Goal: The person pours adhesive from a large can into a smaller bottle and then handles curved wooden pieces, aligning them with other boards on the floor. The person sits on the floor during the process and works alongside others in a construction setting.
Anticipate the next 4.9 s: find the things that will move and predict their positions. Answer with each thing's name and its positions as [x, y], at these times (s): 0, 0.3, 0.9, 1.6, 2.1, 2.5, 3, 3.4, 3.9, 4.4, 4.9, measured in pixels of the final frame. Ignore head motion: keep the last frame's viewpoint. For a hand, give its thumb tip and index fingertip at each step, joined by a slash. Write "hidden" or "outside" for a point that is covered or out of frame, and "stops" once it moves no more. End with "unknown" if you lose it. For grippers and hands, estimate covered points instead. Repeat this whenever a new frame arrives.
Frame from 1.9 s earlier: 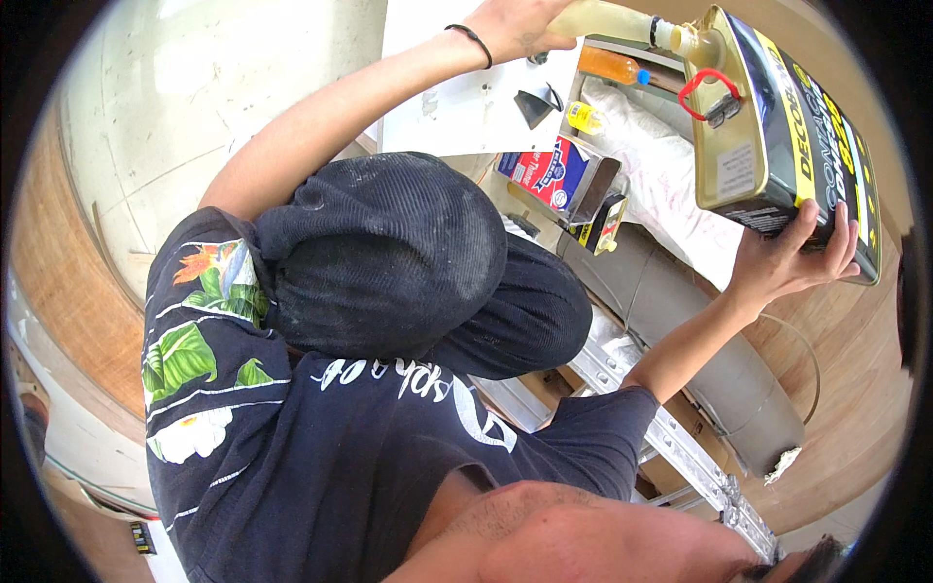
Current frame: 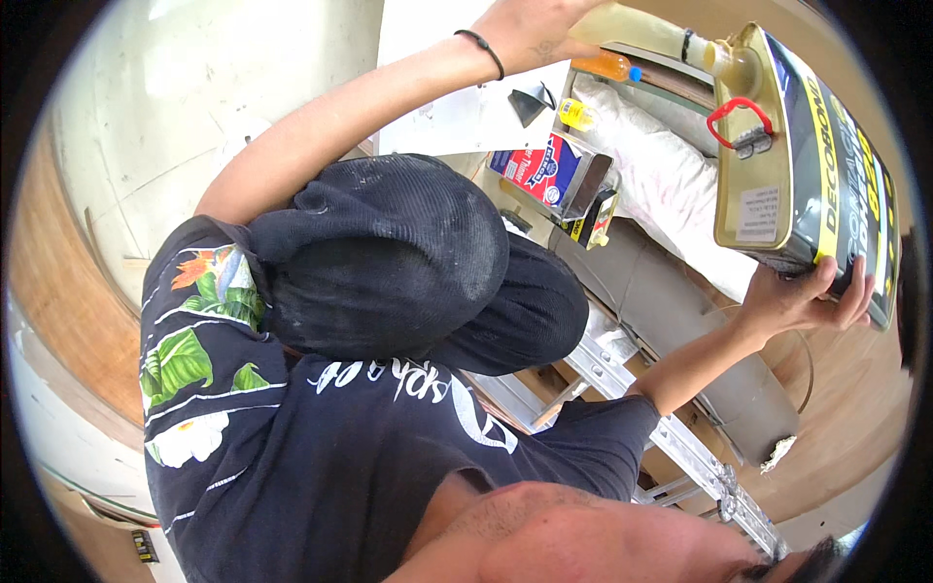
black and yellow contact adhesive can: [805, 172] [800, 162] [780, 142] [789, 151] [783, 148] [793, 148] [800, 149] [790, 147] [782, 142] [778, 141] [755, 171]
small translucent bottle with black neck ring: [620, 28] [603, 28] [583, 28] [588, 34] [589, 31] [602, 32] [609, 32] [583, 32] [584, 32] [592, 39] [600, 47]
left hand: [585, 39]/outside [568, 42]/outside [554, 43]/outside [576, 43]/[583, 6] [569, 44]/[580, 2] [580, 43]/outside [583, 43]/[589, 1] [573, 44]/[583, 3] [571, 41]/outside unknown
right hand: [776, 209]/[815, 226] [777, 206]/[814, 225] [762, 191]/[796, 192] [772, 198]/[802, 192] [766, 197]/[786, 187] [772, 198]/[805, 194] [778, 196]/[813, 197] [780, 201]/[810, 189] [771, 203]/[798, 180] [763, 203]/[796, 180] [745, 218]/[810, 249]

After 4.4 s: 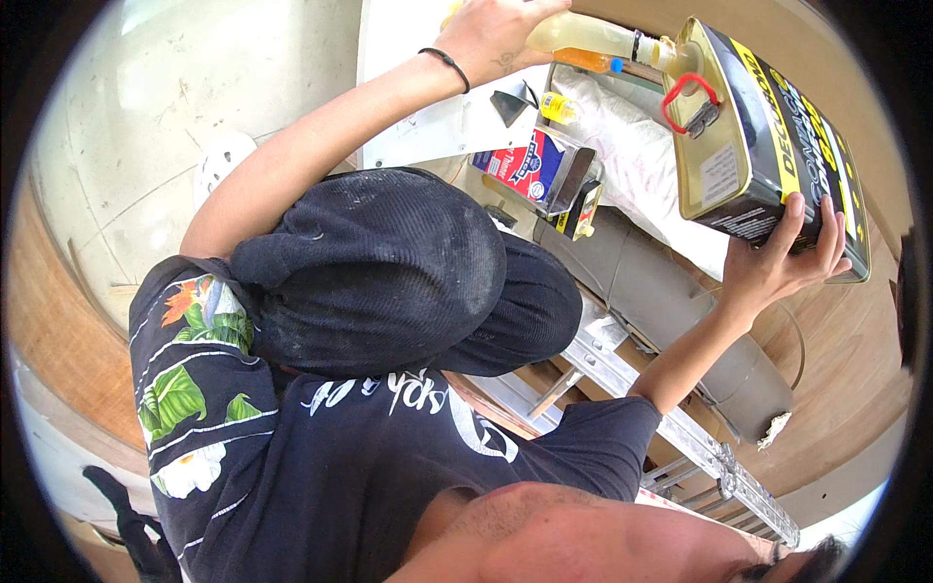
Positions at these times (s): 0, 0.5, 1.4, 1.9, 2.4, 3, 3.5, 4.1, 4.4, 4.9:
black and yellow contact adhesive can: [768, 146] [742, 171] [693, 199] [649, 307] [555, 257] [536, 251] [546, 245] stops
black and yellow contact adhesive can: [574, 211] [574, 211] [574, 211] [574, 211] [574, 211] [574, 211] [577, 195] [646, 246] [759, 288] [852, 216]
small translucent bottle with black neck ring: [576, 41] [585, 49] outside outside outside outside [531, 5] stops
right hand: [751, 202]/[785, 183] [732, 215]/[798, 245] [679, 193]/[698, 204] [643, 284]/[645, 336] [548, 247]/[547, 291] [525, 247]/[513, 265] [560, 211]/[596, 185] [651, 270]/[689, 244] [740, 288]/[785, 287] [803, 257]/[840, 299]

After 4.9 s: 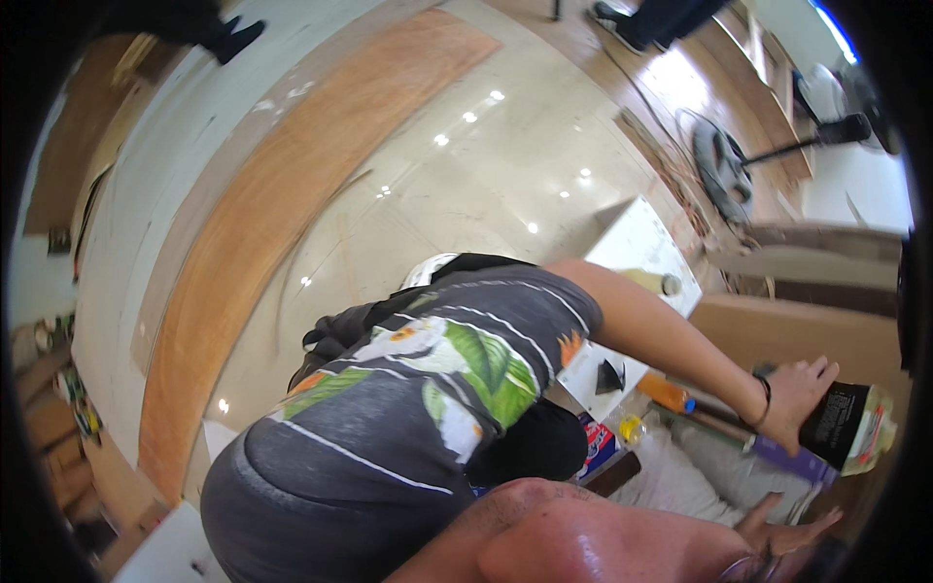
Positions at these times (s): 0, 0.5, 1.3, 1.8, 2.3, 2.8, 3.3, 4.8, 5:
black and yellow contact adhesive can: [843, 423] [882, 365] [724, 407] [711, 388] [717, 393] [741, 400] [747, 386] [759, 381] [754, 379]
small translucent bottle with black neck ring: [649, 283] [649, 283] [649, 283] [647, 290] [643, 301] [645, 323] hidden [656, 310] [652, 310]
left hand: [784, 456]/[827, 370] [832, 423]/[836, 349] [625, 323]/[652, 269] [632, 312]/[645, 287] [628, 322]/[644, 295] [628, 342]/[646, 314] unknown
right hand: [795, 480]/[838, 500] [759, 356]/[806, 396] [692, 491]/[747, 480] [699, 477]/[748, 456] [720, 480]/[759, 449] [747, 485]/[780, 450] [767, 473]/[791, 426] [791, 462]/[813, 413] [785, 460]/[806, 413]

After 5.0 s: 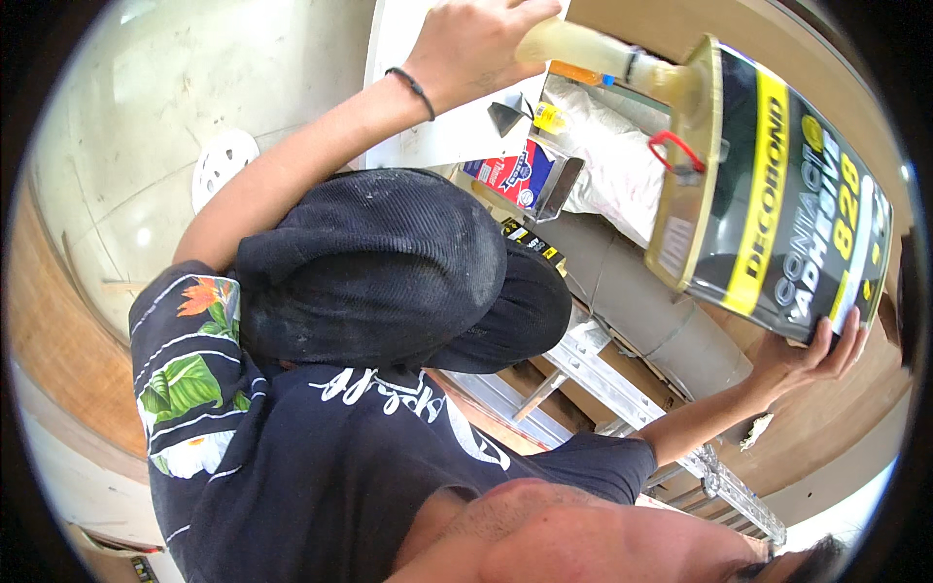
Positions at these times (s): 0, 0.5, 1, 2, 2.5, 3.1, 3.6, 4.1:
black and yellow contact adhesive can: [770, 192] [752, 174] [659, 253] [542, 213] hidden hidden hidden hidden
small translucent bottle with black neck ring: [571, 44] [553, 45] outside outside [558, 3] stops
left hand: [538, 42]/[545, 10] [526, 45]/[530, 15] [562, 3]/outside outside [492, 16]/outside [796, 454]/[859, 431] unknown
right hand: [788, 284]/[824, 311] [769, 264]/[807, 279] [613, 248]/[643, 274] [507, 222]/[532, 224] [532, 210]/[542, 215] [549, 240]/[538, 240] unknown

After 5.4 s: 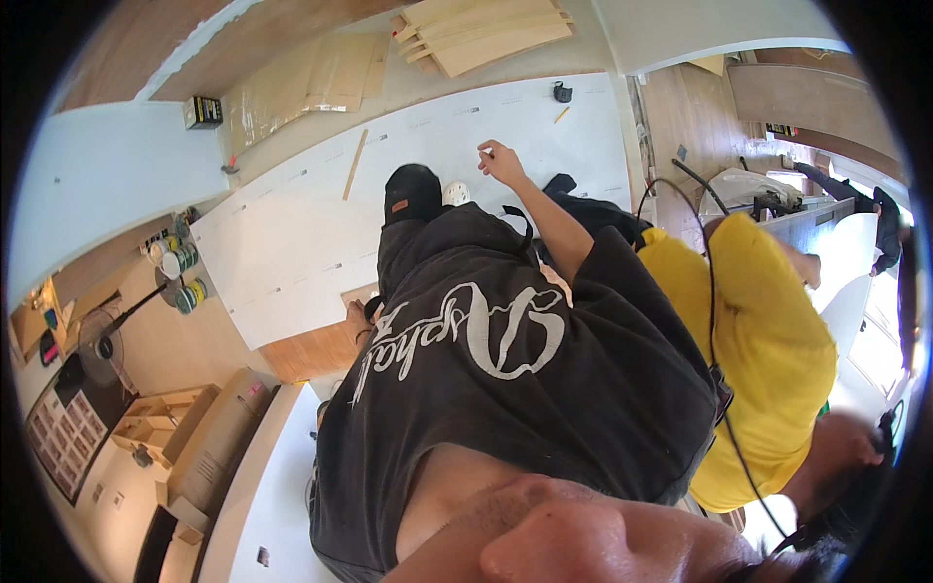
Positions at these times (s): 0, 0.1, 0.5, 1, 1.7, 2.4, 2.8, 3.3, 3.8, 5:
bunch of thin wooden edge strips: [478, 23] [478, 23] [478, 23] [478, 23] [494, 23] [500, 27] [503, 29] [500, 34] [500, 33] [487, 35]
left hand: [367, 302]/[364, 307] [360, 275]/[359, 282] [318, 118]/[317, 103] [389, 28]/[384, 24] [455, 30]/[451, 17] [454, 35]/[452, 23] [466, 49]/[456, 35] [468, 52]/[462, 50] [473, 50]/[470, 56] [377, 32]/[369, 38]
right hand: [479, 157]/[480, 153] [477, 134]/[479, 127] [496, 128]/[502, 127] [489, 69]/[491, 71] [547, 7]/[560, 11] [528, 42]/[542, 55] [535, 55]/[545, 70] [518, 61]/[515, 78] [505, 63]/[515, 77] [531, 33]/[550, 35]

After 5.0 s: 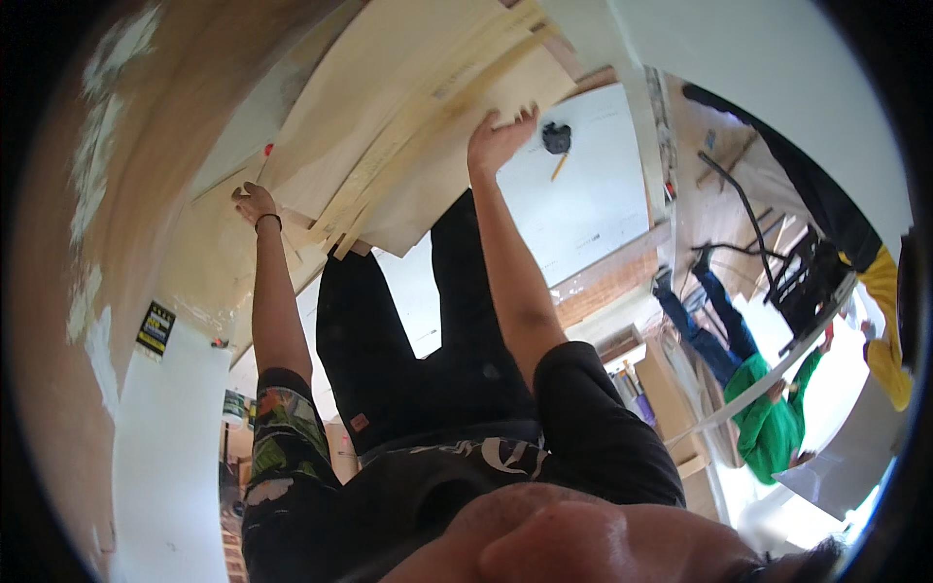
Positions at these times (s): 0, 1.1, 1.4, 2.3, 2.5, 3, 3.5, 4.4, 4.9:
light wood veneered board: [408, 124] [370, 140] [370, 147] [393, 144] [394, 141] [400, 143] [419, 201] [541, 305] [477, 326]
bunch of thin wooden edge strips: [411, 128] [411, 128] [411, 128] [409, 149] [407, 141] [397, 135] [419, 195] [582, 152] [372, 88]
left hand: [245, 183]/[241, 190] [276, 191]/[301, 168] [270, 194]/[290, 171] [281, 203]/[294, 199] [269, 211]/[284, 205] [303, 246]/[276, 230] [311, 346]/[283, 323] [347, 275]/[321, 185] [295, 229]/[270, 210]
right hand: [497, 111]/[535, 105] [266, 191]/[275, 173] [260, 200]/[271, 183] [514, 152]/[511, 163] [507, 146]/[495, 147] [470, 168]/[458, 153] [484, 240]/[478, 209] [538, 348]/[541, 327] [493, 377]/[495, 356]

